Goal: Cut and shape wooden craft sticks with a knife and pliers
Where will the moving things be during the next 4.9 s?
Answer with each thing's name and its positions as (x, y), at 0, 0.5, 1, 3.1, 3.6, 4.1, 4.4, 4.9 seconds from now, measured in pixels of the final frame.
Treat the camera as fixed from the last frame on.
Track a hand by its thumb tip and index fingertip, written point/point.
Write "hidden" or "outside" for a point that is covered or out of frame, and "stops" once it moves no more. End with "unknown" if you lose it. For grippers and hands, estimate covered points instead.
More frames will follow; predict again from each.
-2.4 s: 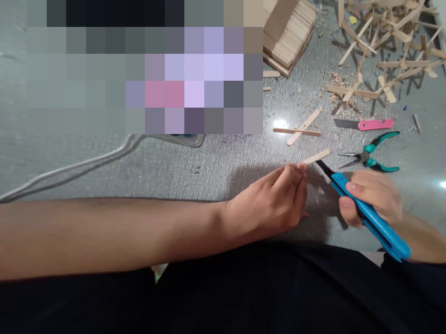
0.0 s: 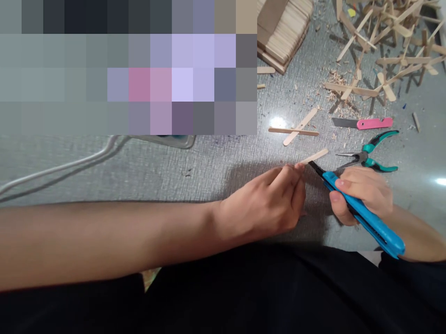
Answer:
right hand: (333, 189)/(333, 193) (333, 191)/(333, 194) (332, 194)/(332, 194) (355, 211)/(337, 187) (337, 210)/(330, 192) (336, 208)/(327, 190) stops

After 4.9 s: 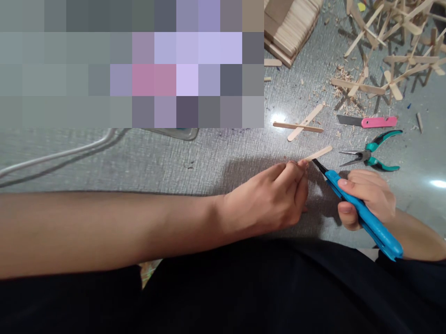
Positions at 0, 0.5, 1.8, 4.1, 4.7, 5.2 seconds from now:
blue utility knife: (360, 211) (360, 210) (370, 211) hidden (364, 206) (364, 207)
left hand: (307, 190)/(307, 173) (308, 191)/(307, 172) (311, 196)/(304, 171) (308, 192)/(303, 173) (309, 194)/(304, 171) (312, 200)/(301, 174)
right hand: (339, 203)/(333, 186) (338, 200)/(331, 194) (352, 211)/(347, 197) unknown

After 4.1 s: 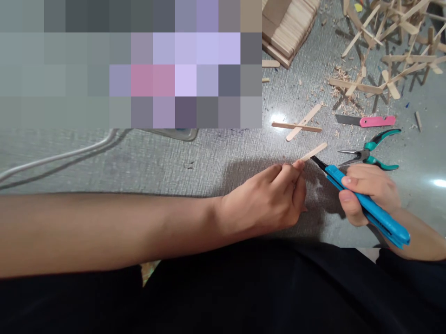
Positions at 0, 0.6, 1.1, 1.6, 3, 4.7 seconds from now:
blue utility knife: hidden (363, 205) (363, 205) (369, 202) (365, 200) (395, 198)

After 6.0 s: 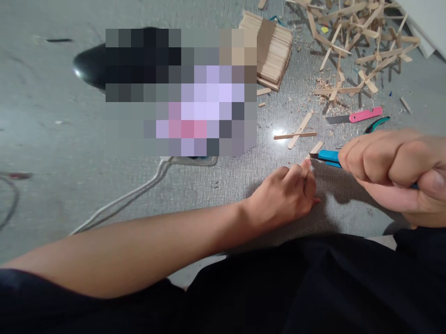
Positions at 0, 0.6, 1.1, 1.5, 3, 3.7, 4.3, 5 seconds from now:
blue utility knife: (371, 167) (371, 164) (372, 152) (372, 153) (366, 166) (373, 175) (414, 175) (327, 186)
left hand: (320, 192)/(310, 169) (318, 192)/(309, 170) (318, 193)/(308, 170) (318, 194)/(308, 172) (322, 194)/(308, 173) (320, 197)/(309, 171) (314, 198)/(308, 177) (338, 211)/(331, 173)
right hand: (427, 180)/(414, 193) (431, 150)/(417, 184) (419, 133)/(419, 173) (424, 125)/(416, 168) (413, 193)/(422, 195) (416, 217)/(408, 202) unknown

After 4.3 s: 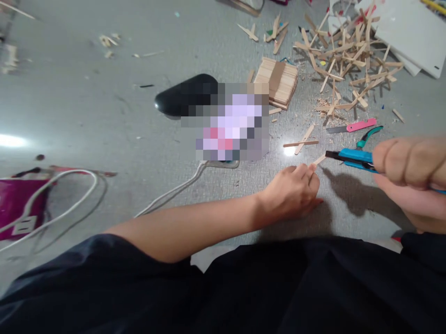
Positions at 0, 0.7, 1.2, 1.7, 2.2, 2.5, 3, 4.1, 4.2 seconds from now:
blue utility knife: (380, 163) (323, 180) (306, 159) (306, 162) (308, 167) (307, 166) (308, 165) stops
teal-handled needle-nose pliers: (364, 140) (364, 140) (357, 158) (353, 158) (353, 159) (362, 163) (348, 154) (343, 169) (343, 169)
left hand: (318, 199)/(312, 180) (330, 196)/(328, 173) (310, 166)/(305, 156) (308, 172)/(305, 162) (311, 174)/(305, 166) (309, 169)/(304, 162) (306, 171)/(308, 165) (311, 180)/(307, 173) (311, 180)/(306, 173)

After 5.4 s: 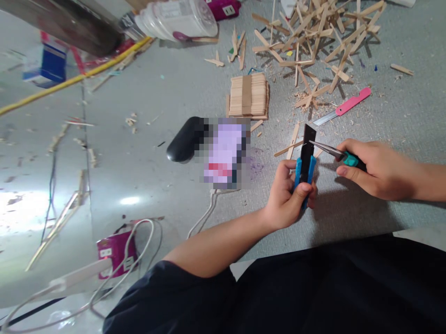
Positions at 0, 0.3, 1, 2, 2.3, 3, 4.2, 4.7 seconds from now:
blue utility knife: (305, 169) (306, 171) (305, 175) (320, 177) (319, 170) (306, 173) (377, 181) (367, 168)
teal-handled needle-nose pliers: (344, 157) (345, 161) (346, 153) (292, 5) (286, 12) (345, 99) (358, 110) (358, 110)
black snap-off blade segment: hidden (311, 136) (313, 126) hidden hidden hidden hidden hidden
left hand: (305, 184)/(300, 176) (306, 188)/(303, 178) (305, 189)/(302, 179) (327, 193)/(323, 176) (327, 184)/(322, 170) (307, 178)/(305, 169) (334, 206)/(328, 199) (328, 190)/(314, 170)
right hand: (333, 171)/(336, 165) (333, 173)/(342, 172) (339, 172)/(345, 169) (304, 34)/(306, 19) (294, 41)/(295, 19) (339, 109)/(337, 96) (339, 202)/(342, 182) (339, 169)/(331, 160)

